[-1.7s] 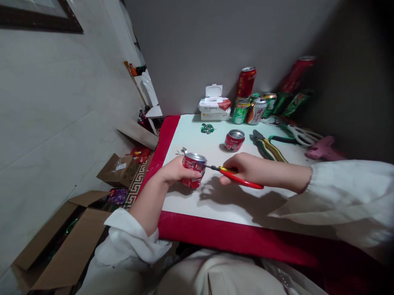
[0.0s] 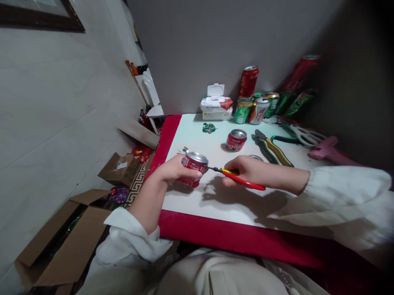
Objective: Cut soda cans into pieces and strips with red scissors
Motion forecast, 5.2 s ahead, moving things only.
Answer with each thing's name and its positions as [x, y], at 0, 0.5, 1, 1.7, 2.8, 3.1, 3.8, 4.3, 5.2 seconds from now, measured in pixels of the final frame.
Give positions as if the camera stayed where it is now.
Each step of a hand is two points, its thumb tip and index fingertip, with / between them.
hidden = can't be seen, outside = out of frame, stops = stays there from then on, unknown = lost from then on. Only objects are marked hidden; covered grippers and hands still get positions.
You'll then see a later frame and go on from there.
red and blue soda can body: [194, 169] [192, 163] [189, 160] [189, 161] [190, 159] [191, 158] [191, 157] [191, 156] [195, 155]
scissors with red and yellow handles: [231, 175] [228, 170] [225, 165] [225, 164] [225, 166] [225, 166] [223, 166] [222, 166] [230, 165]
left hand: [203, 177]/[201, 169] [204, 171]/[199, 162] [201, 170]/[197, 156] [201, 171]/[197, 157] [204, 170]/[199, 158] [205, 171]/[199, 158] [205, 169]/[198, 156] [206, 167]/[197, 154] [201, 167]/[197, 154]
right hand: [218, 188]/[237, 182] [214, 180]/[235, 176] [214, 169]/[234, 169] [213, 173]/[232, 167] [213, 171]/[232, 171] [214, 173]/[232, 171] [211, 173]/[230, 171] [209, 172]/[228, 173] [219, 175]/[235, 171]

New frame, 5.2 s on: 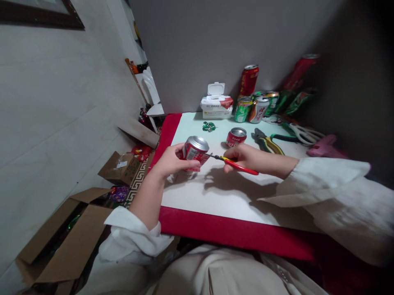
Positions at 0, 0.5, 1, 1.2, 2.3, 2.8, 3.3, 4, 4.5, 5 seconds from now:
red and blue soda can body: [195, 152] [190, 149] [189, 149] [188, 149] [196, 141] [198, 147] [198, 148] [196, 147] stops
scissors with red and yellow handles: [229, 162] [222, 161] [220, 162] [217, 162] [226, 157] [224, 161] [223, 161] stops
left hand: [201, 165]/[197, 152] [195, 159]/[187, 156] [194, 157]/[185, 157] [192, 158]/[184, 157] [203, 148]/[195, 143] [204, 156]/[196, 152] [203, 156]/[195, 150] [201, 155]/[193, 147] [200, 154]/[191, 147] [199, 153]/[189, 146]
right hand: [219, 172]/[235, 168] [207, 168]/[225, 169] [206, 168]/[224, 169] [204, 167]/[223, 169] [215, 164]/[230, 164] [215, 169]/[229, 167] [215, 166]/[229, 167] [213, 166]/[229, 168] [210, 167]/[225, 168] [209, 165]/[226, 169]

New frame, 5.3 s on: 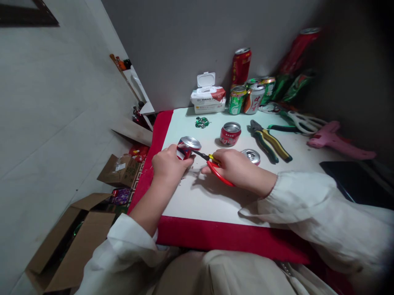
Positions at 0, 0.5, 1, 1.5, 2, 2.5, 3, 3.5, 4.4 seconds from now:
red and blue soda can body: [188, 148] [186, 146] [186, 147] [188, 147] [187, 147] [189, 147] [190, 147] [188, 146] [189, 140]
scissors with red and yellow handles: [212, 162] [211, 162] [211, 163] [211, 162] [211, 163] [214, 159] [214, 161] [209, 162] [218, 153]
left hand: [190, 156]/[178, 150] [186, 155]/[177, 148] [187, 155]/[176, 150] [189, 155]/[178, 150] [188, 155]/[179, 150] [190, 156]/[182, 150] [190, 156]/[182, 149] [188, 156]/[180, 145] [193, 153]/[180, 136]
right hand: [199, 168]/[218, 169] [198, 170]/[218, 170] [197, 171]/[217, 171] [199, 168]/[218, 172] [197, 170]/[217, 171] [201, 168]/[217, 166] [201, 170]/[216, 169] [195, 169]/[216, 172] [205, 160]/[225, 161]

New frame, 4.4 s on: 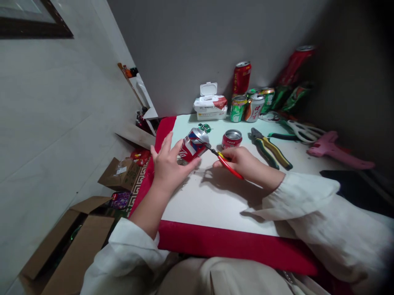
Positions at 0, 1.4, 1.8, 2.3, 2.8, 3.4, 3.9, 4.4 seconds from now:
red and blue soda can body: [193, 145] [186, 154] [184, 147] stops
scissors with red and yellow handles: [222, 158] [212, 173] stops
left hand: [197, 158]/[184, 141] [169, 141]/[185, 148] [168, 140]/[185, 149] [169, 141]/[180, 147] [170, 144]/[178, 151] [171, 144]/[180, 150] [172, 145]/[178, 152] [172, 145]/[176, 151]
right hand: [209, 164]/[228, 166] [207, 177]/[219, 176] [205, 178]/[219, 178] [199, 180]/[216, 179] stops

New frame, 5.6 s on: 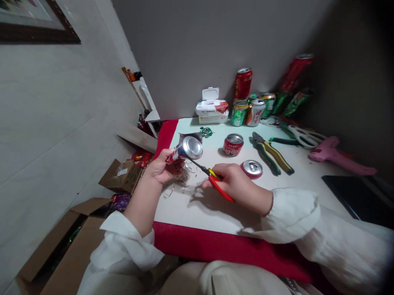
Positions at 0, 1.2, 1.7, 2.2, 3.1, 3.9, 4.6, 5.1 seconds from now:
red and blue soda can body: [186, 148] [185, 147] [183, 143] [183, 141] [185, 141] [187, 142] [183, 143] [182, 144]
scissors with red and yellow handles: [211, 175] [212, 176] [206, 174] [207, 171] [213, 164] [211, 172] [205, 175] [203, 173]
left hand: [175, 149]/[175, 153] [174, 146]/[186, 149] [177, 145]/[177, 147] [179, 142]/[177, 147] [186, 145]/[178, 150] [179, 142]/[184, 150] [182, 143]/[177, 143] [183, 144]/[178, 145]
right hand: [199, 182]/[219, 186] [201, 185]/[215, 183] [198, 183]/[207, 186] [196, 175]/[208, 181] [200, 170]/[218, 173] [199, 177]/[216, 182] [192, 176]/[205, 190] [194, 169]/[207, 194]

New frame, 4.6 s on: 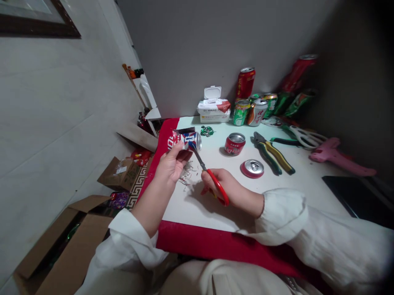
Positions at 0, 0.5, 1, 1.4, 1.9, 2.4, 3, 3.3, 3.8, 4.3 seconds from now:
red and blue soda can body: [185, 141] [184, 142] [183, 141] [185, 140] [186, 142] [189, 143] [192, 146] [192, 146] [193, 147] [189, 148]
scissors with red and yellow handles: [207, 173] [205, 171] [205, 173] [208, 169] [209, 168] [212, 166] [213, 164] stops
left hand: [185, 141]/[180, 141] [186, 141]/[180, 143] [183, 140]/[181, 142] [189, 141]/[182, 143] [190, 142]/[184, 144] [196, 145]/[188, 146] [200, 148]/[192, 148] [201, 150]/[193, 148] [201, 154]/[194, 151] [197, 153]/[191, 149]
right hand: [195, 173]/[207, 187] [197, 167]/[209, 192] [196, 171]/[209, 191] [203, 164]/[208, 184] [199, 165]/[211, 184] [204, 160]/[213, 185] [208, 153]/[213, 181] [212, 151]/[213, 178] [213, 150]/[214, 177] [209, 155]/[215, 177]

